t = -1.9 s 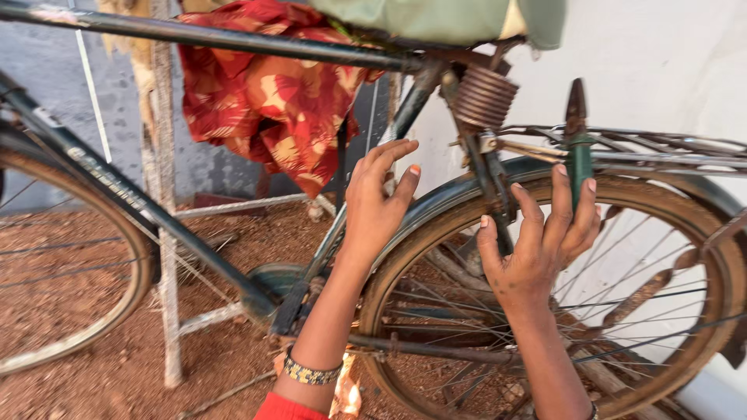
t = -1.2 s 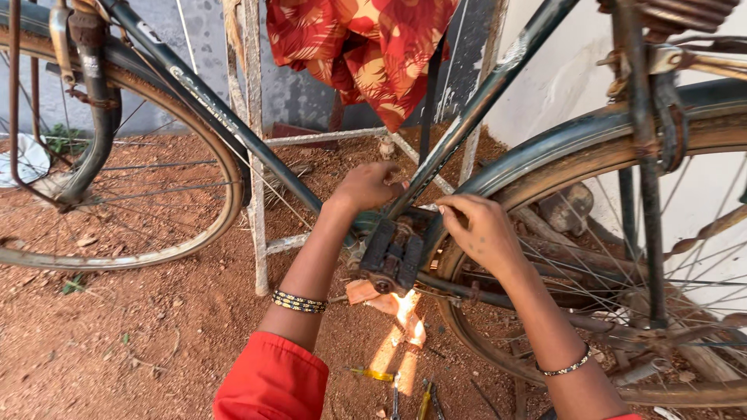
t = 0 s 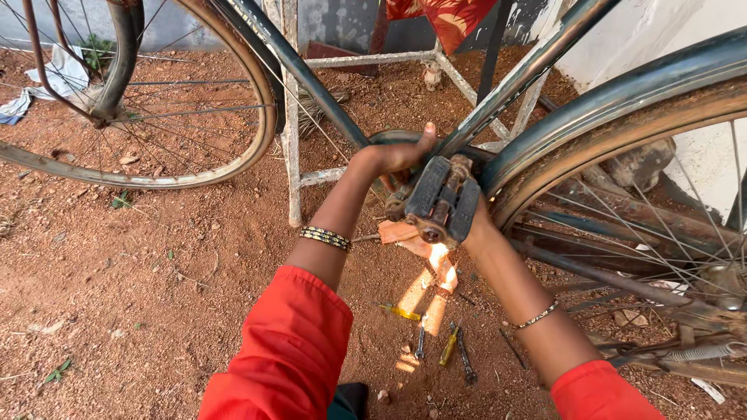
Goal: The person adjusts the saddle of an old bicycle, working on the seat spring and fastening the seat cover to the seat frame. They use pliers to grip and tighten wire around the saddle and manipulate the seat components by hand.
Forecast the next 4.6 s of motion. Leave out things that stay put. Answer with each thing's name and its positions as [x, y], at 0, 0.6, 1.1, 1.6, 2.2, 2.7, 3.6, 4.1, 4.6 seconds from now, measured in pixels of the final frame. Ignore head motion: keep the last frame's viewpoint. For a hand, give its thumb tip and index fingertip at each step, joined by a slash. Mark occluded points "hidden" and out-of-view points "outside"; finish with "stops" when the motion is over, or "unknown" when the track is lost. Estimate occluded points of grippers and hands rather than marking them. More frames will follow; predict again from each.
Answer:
thin metal wire: hidden hidden hidden [499, 126] [518, 104] [514, 117] [509, 113] [504, 110] [518, 105]
left hand: [433, 127]/[433, 151] [432, 124]/[426, 161] [432, 58]/[463, 103] [497, 109]/[494, 77] [516, 95]/[503, 82] [522, 103]/[516, 91] [501, 103]/[499, 93] [483, 62]/[480, 69] [480, 91]/[483, 55]
right hand: [458, 164]/[438, 172] [431, 180]/[423, 177] [526, 129]/[469, 135] [509, 130]/[522, 91] [515, 119]/[531, 105] [512, 123]/[520, 94] [511, 123]/[520, 117] [513, 132]/[517, 135] [528, 111]/[521, 118]

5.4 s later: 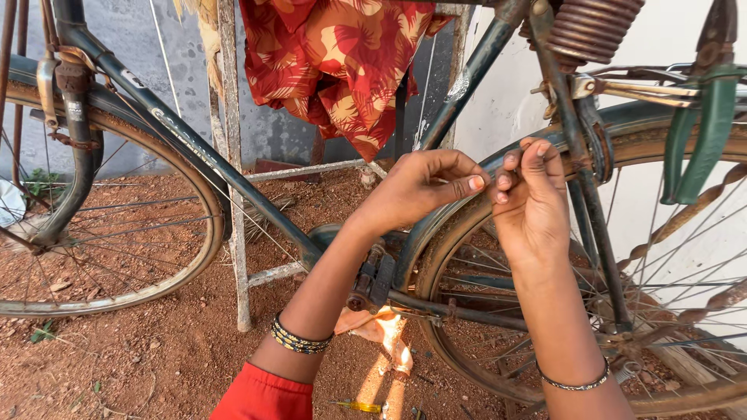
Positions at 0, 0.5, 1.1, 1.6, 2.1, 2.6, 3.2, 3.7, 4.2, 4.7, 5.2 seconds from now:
thin metal wire: [491, 178] [490, 150] [543, 151] [609, 214] [594, 125] [463, 121] [451, 134] [473, 109] [514, 107] [517, 111] [505, 109]
left hand: [477, 187]/[482, 179] [464, 158]/[466, 144] [496, 164]/[498, 132] [544, 255]/[551, 226] [535, 150]/[529, 107] [395, 47]/outside [400, 15]/outside [399, 16]/outside outside outside outside
right hand: [541, 149]/[529, 147] [507, 163]/[514, 132] [600, 198]/[599, 157] [676, 208]/[665, 184] [636, 145]/[624, 131] [471, 137]/[470, 138] [457, 146]/[458, 138] [487, 118]/[490, 113] [529, 117]/[529, 113] [536, 118]/[536, 115] [523, 121]/[523, 117]

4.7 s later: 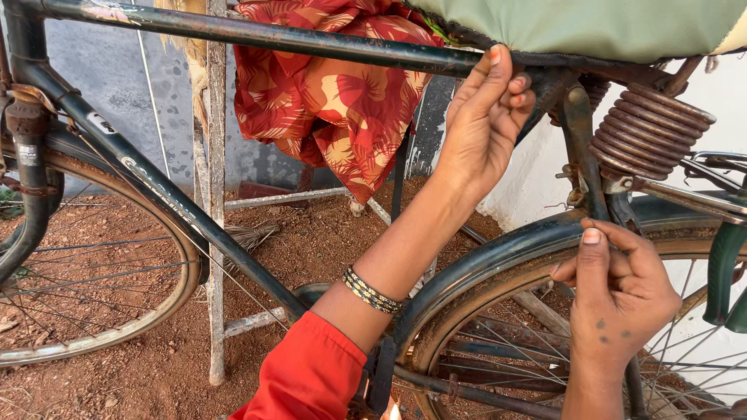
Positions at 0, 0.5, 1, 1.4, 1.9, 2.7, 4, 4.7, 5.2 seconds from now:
thin metal wire: [565, 215] [549, 209] [532, 211] [538, 209] [558, 71] [522, 58] [488, 51] [500, 49] [498, 50]
left hand: [498, 57]/[503, 56] [491, 64]/[497, 62] [481, 55]/[481, 69] [486, 62]/[482, 65] [489, 64]/[490, 66] [485, 62]/[491, 64] [487, 63]/[478, 47] [495, 60]/[485, 39] [382, 24]/[385, 18]
right hand: [592, 231]/[588, 223] [573, 230]/[571, 221] [556, 234]/[558, 221] [562, 232]/[563, 219] [585, 94]/[592, 82] [540, 71]/[538, 59] [534, 25]/[524, 15] [513, 36]/[514, 28] [504, 51]/[507, 60]

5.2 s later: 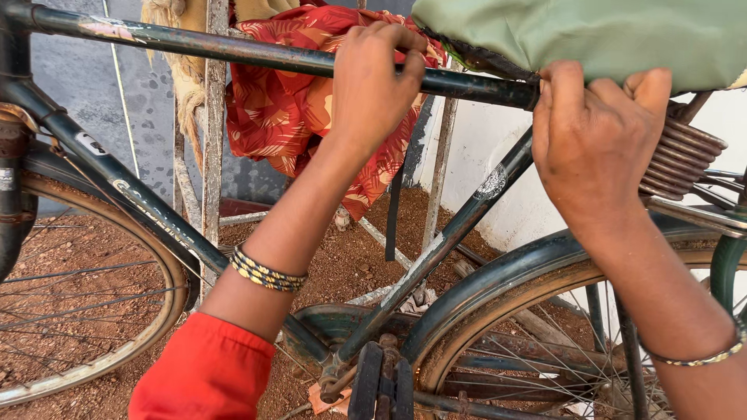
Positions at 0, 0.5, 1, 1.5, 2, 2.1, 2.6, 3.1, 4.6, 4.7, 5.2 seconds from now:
thin metal wire: [535, 79] [529, 79] [543, 93] [542, 91] [530, 75] [531, 77] [537, 90] [537, 90] [537, 90] [537, 90] [548, 99]
left hand: [414, 51]/[417, 45] [468, 75]/[436, 71] [477, 70]/[441, 75] [456, 60]/[439, 61] [438, 54]/[431, 35] [441, 45]/[427, 40] [450, 94]/[452, 89] [477, 72]/[478, 51] [480, 76]/[470, 73] [479, 77]/[471, 80] [478, 80]/[482, 76]
right hand: [549, 82]/[552, 91] [539, 81]/[544, 82] [535, 116]/[557, 90] [528, 113]/[543, 106] [511, 101]/[528, 104] [520, 96]/[530, 96] [601, 39]/[632, 7] [578, 71]/[624, 3] [594, 100]/[604, 84] [595, 105]/[609, 85] [531, 148]/[561, 108]

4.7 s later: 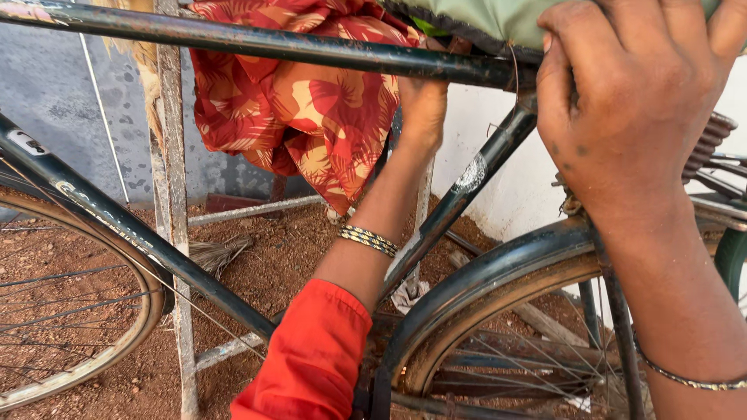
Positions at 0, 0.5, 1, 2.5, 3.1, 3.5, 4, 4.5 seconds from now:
thin metal wire: [514, 68] [523, 73] [504, 45] [499, 40] [500, 55] [500, 49] [500, 49] [507, 65]
left hand: [453, 53]/[446, 57] [453, 57]/[457, 53] [458, 60]/[456, 58] [457, 60]/[461, 49] [451, 34]/[449, 23] [437, 134]/[439, 125] [466, 89]/[471, 57] [450, 74]/[462, 65]
right hand: [578, 78]/[592, 52] [501, 131]/[534, 81] [492, 84]/[505, 39] [478, 85]/[489, 55] [481, 97]/[496, 77] [500, 84]/[498, 53] [524, 70]/[507, 57] [533, 74]/[511, 48]

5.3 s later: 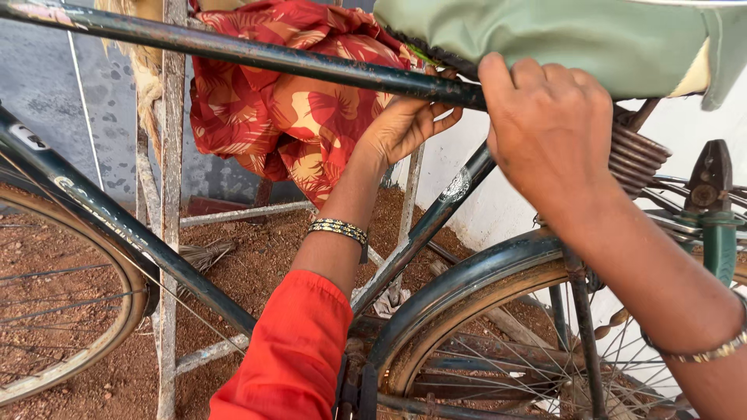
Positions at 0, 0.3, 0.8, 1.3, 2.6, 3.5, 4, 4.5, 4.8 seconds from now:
thin metal wire: [497, 87] [502, 85] [456, 134] [430, 106] hidden hidden [494, 106] stops
left hand: [439, 86]/[446, 74] [436, 83]/[443, 79] [452, 111]/[453, 118] [416, 108]/[424, 114] [413, 115]/[408, 113] [385, 111]/[375, 71] [370, 109]/[371, 75] [375, 117]/[374, 75] [371, 141]/[371, 83]
right hand: [501, 88]/[504, 81] [505, 108]/[523, 115] [495, 96]/[507, 99] [480, 116]/[490, 82] [497, 115]/[505, 101] [507, 177]/[520, 176] [408, 217]/[402, 188] [407, 221]/[405, 206] [406, 233]/[409, 218]

